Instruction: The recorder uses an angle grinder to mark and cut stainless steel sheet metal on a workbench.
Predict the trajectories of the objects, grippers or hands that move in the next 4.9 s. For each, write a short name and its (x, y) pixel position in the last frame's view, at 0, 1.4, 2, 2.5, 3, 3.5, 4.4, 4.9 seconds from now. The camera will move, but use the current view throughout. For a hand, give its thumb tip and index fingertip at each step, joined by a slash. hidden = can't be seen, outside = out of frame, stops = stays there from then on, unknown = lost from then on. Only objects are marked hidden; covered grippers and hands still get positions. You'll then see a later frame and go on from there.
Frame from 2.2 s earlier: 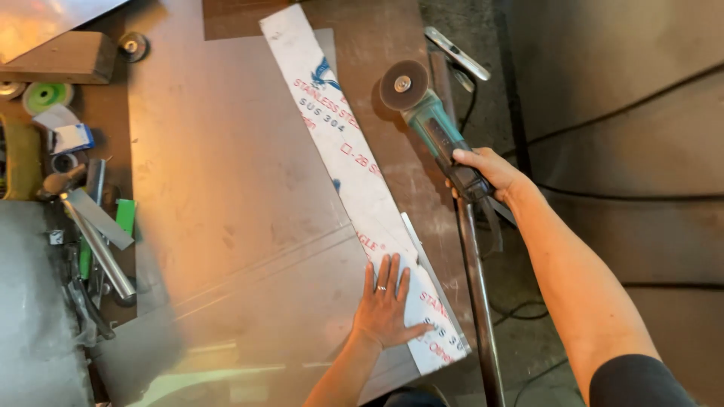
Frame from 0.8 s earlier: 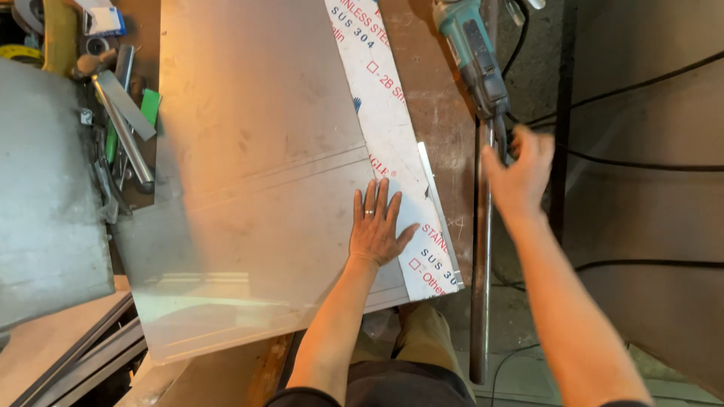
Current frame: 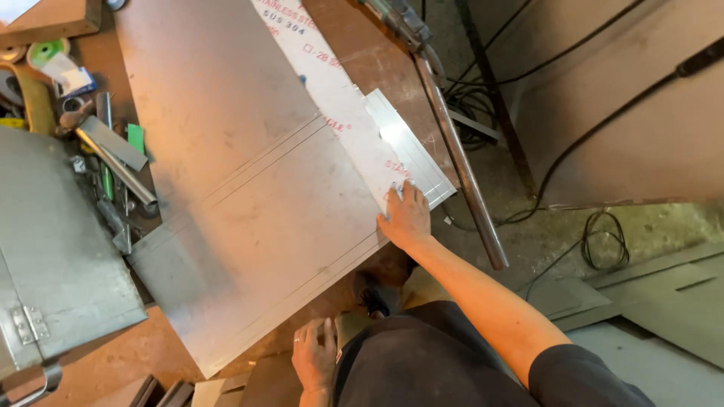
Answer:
teal angle grinder: (396, 17) (418, 30) (545, 319) (552, 327) (545, 267) (525, 247) (519, 244) (515, 240)
steel strip with white printed film: (326, 81) (351, 102) stops
scored rectangular steel sheet: (288, 232) (288, 232) (288, 232) (288, 232) (305, 228) (297, 227) stops
left hand: (329, 321)/(322, 320) (400, 291)/(390, 289) (569, 317)/(561, 308) (402, 252)/(408, 218) (393, 250)/(399, 214) (404, 246)/(412, 201) stops
right hand: (379, 217)/(396, 188) (439, 82)/(450, 60) (556, 348)/(522, 340) (541, 365)/(547, 357) (546, 310)/(572, 288) (535, 290)/(557, 265) (530, 288)/(553, 265) (526, 284)/(551, 263)

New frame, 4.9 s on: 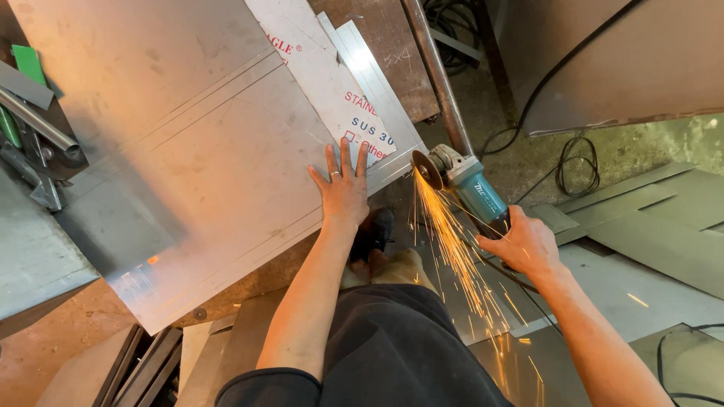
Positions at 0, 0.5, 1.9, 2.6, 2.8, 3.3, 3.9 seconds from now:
teal angle grinder: (474, 193) (472, 189) (469, 186) (490, 196) (508, 209) (548, 193) (579, 173)
scored rectangular steel sheet: (238, 173) (238, 173) (238, 173) (246, 179) (240, 177) (217, 131) (283, 193)
left hand: (354, 194)/(362, 144) (354, 194)/(362, 144) (356, 194)/(362, 145) (362, 192)/(370, 148) (384, 212)/(376, 159) (274, 213)/(285, 207) (357, 228)/(355, 219)
right hand: (479, 240)/(509, 218) (475, 234)/(506, 212) (474, 233)/(506, 211) (487, 242)/(521, 226) (504, 253)/(537, 236) (545, 238)/(566, 224) (576, 217)/(602, 206)

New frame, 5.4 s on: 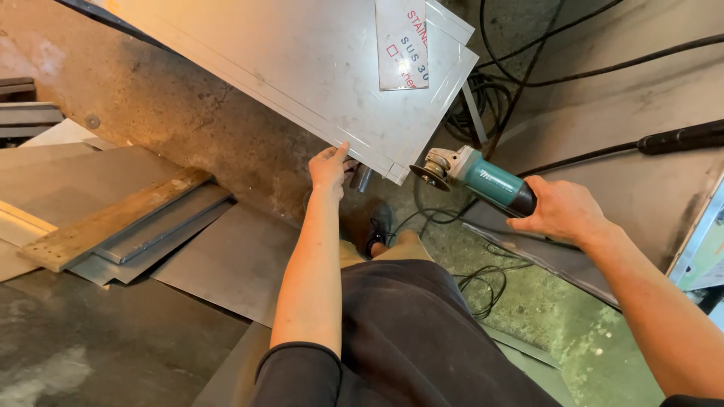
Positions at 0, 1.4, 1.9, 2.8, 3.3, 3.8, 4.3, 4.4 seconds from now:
teal angle grinder: (489, 183) (484, 170) (482, 169) (478, 167) (478, 167) (476, 167) (474, 167) (484, 173)
right hand: (510, 222)/(525, 189) (508, 210)/(523, 177) (505, 208)/(523, 177) (501, 207)/(518, 176) (500, 207)/(518, 177) (499, 207)/(517, 176) (496, 207)/(516, 177) (502, 216)/(522, 184)

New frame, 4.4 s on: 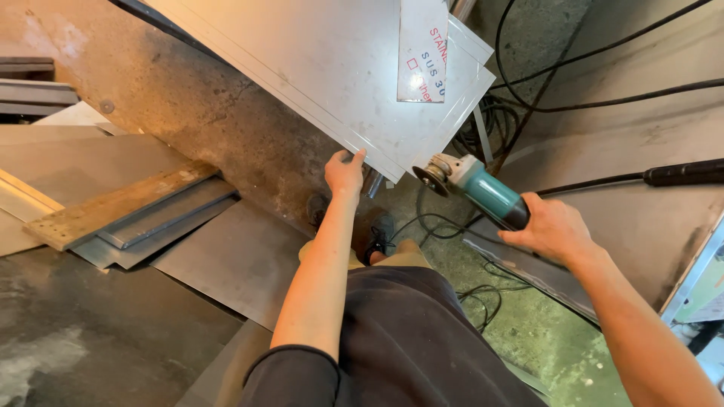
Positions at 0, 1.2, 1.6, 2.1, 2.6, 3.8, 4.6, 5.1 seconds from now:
teal angle grinder: (486, 192) (490, 276) (522, 291) (525, 297) (523, 291) (501, 287) (481, 285) (483, 284)
steel strip with white printed film: (423, 47) (423, 47) (423, 47) (423, 47) (423, 47) outside (449, 17) (449, 22)
scored rectangular steel sheet: (330, 57) (370, 71) (376, 79) (376, 79) (376, 77) (373, 85) stops
left hand: (363, 151)/(351, 154) (360, 173)/(360, 184) (425, 235)/(419, 227) (432, 219)/(427, 198) (418, 197)/(409, 200) (459, 131)/(442, 125) (478, 72)/(446, 53) (481, 70)/(454, 43)
right hand: (501, 235)/(523, 206) (481, 307)/(478, 309) (506, 319)/(506, 327) (507, 325)/(506, 335) (502, 319)/(501, 329) (478, 318)/(466, 332) (446, 322)/(442, 327) unknown

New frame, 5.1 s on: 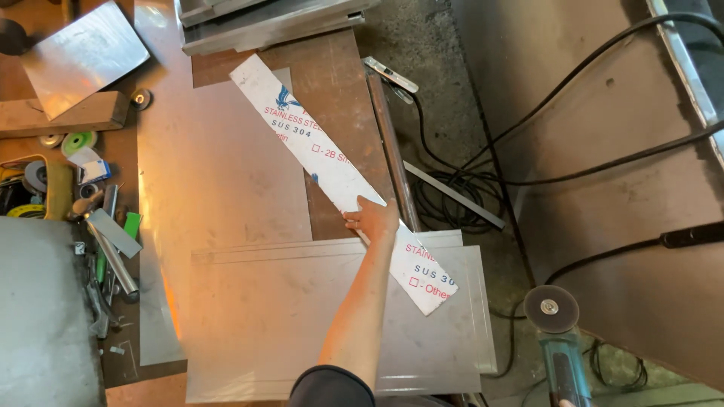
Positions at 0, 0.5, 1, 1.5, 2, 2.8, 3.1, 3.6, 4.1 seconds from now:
teal angle grinder: (557, 372) (557, 366) (553, 323) (389, 156) (341, 140) (340, 134) (344, 142) stops
steel strip with white printed film: (338, 177) (353, 165) (342, 138) (313, 124) stops
scored rectangular steel sheet: (337, 320) (337, 320) (337, 320) (337, 320) (326, 312) (314, 281) stops
left hand: (394, 202)/(355, 197) (390, 245)/(412, 197) (390, 212)/(395, 163) (335, 271)/(292, 264) (336, 274)/(292, 268) (319, 259)/(272, 252) (318, 253)/(271, 244) (296, 259)/(257, 251) (371, 296)/(356, 281)

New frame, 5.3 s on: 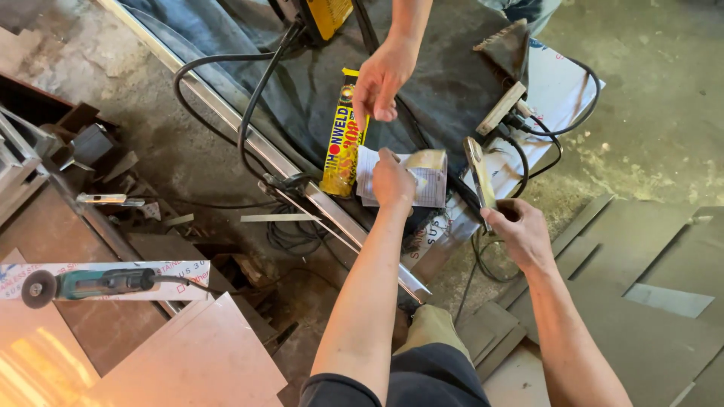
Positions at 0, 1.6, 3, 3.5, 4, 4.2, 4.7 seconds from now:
scored rectangular steel sheet: (192, 367) (194, 354) outside (134, 370) (215, 305) (242, 319) (222, 350)
left hand: (401, 166)/(396, 160) outside/(178, 406) outside unknown
right hand: (485, 212)/(493, 208) (377, 266)/(391, 246) (254, 350)/(265, 359) (205, 249)/(206, 257) (340, 218)/(357, 216) (302, 292)/(327, 271) (271, 303)/(285, 292)

